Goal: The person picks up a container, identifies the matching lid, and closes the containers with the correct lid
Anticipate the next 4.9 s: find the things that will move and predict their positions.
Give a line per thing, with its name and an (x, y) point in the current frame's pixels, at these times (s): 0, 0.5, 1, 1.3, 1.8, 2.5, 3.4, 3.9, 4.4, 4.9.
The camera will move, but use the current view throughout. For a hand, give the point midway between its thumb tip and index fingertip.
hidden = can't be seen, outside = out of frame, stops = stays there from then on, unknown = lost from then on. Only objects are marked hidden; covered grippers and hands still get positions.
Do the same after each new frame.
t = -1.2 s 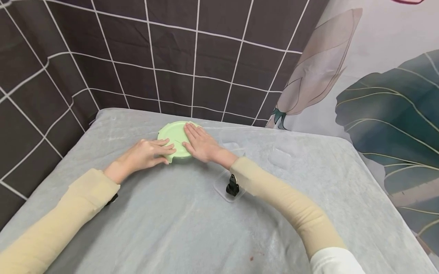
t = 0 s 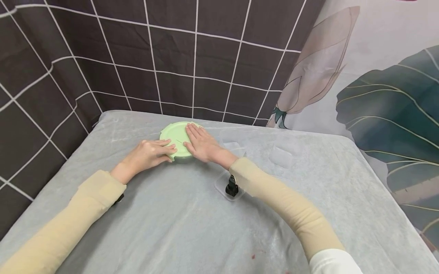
left hand: (175, 157) (176, 156) (170, 154) (170, 153) (172, 149) (186, 153) (222, 156) (226, 148) (229, 143) (230, 143)

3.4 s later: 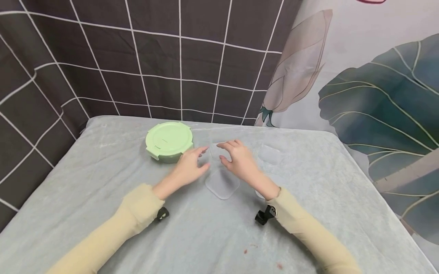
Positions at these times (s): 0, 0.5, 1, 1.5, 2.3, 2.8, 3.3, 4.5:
clear square plastic lid: (222, 183) (222, 183) (222, 183) (221, 183) (227, 180) (229, 177) (233, 166) (227, 135)
left hand: (211, 155) (215, 148) (218, 143) stops
right hand: (222, 151) (230, 166) (229, 175) (230, 175) (236, 167) (236, 164) (240, 155) (243, 123)

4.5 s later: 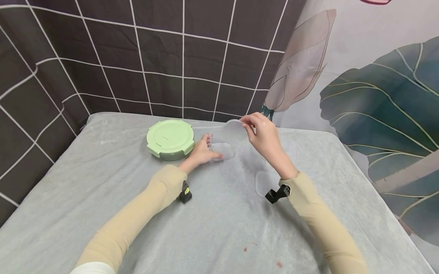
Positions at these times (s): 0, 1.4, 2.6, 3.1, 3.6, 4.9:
clear square plastic lid: (230, 133) (221, 130) (223, 137) stops
right hand: (245, 122) (229, 121) (227, 144) (225, 143) (216, 127) (217, 133)

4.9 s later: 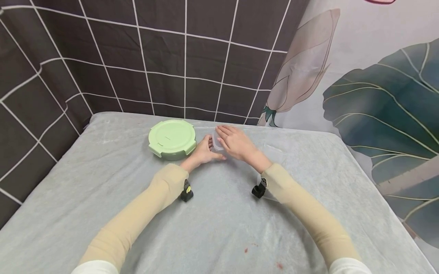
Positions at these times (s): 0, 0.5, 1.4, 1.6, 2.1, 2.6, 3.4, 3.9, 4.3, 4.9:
left hand: (222, 146) (222, 146) (221, 146) (221, 146) (222, 145) (221, 146) (227, 169) (250, 172) (261, 163) (269, 150)
right hand: (219, 134) (219, 137) (219, 137) (219, 136) (220, 137) (227, 144) (245, 153) (260, 160) (269, 167) (273, 173)

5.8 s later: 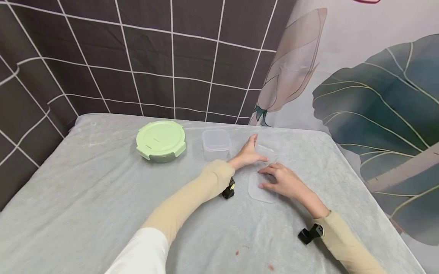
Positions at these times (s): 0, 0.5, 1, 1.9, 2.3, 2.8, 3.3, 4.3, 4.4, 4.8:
clear square plastic lid: (263, 186) (264, 189) (266, 189) (270, 192) (271, 194) (275, 186) (277, 163) (269, 141) (268, 140) (265, 142)
right hand: (262, 180) (263, 181) (265, 179) (275, 177) (275, 180) (281, 175) (290, 157) (281, 137) (280, 138) (278, 140)

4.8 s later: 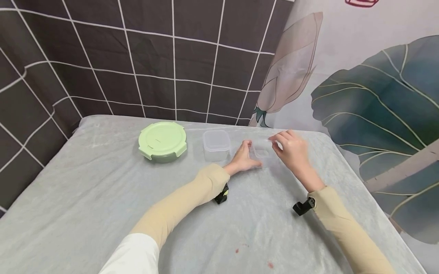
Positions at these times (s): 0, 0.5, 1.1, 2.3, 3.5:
right hand: (277, 140) (271, 149) (270, 150) (265, 138) (260, 141)

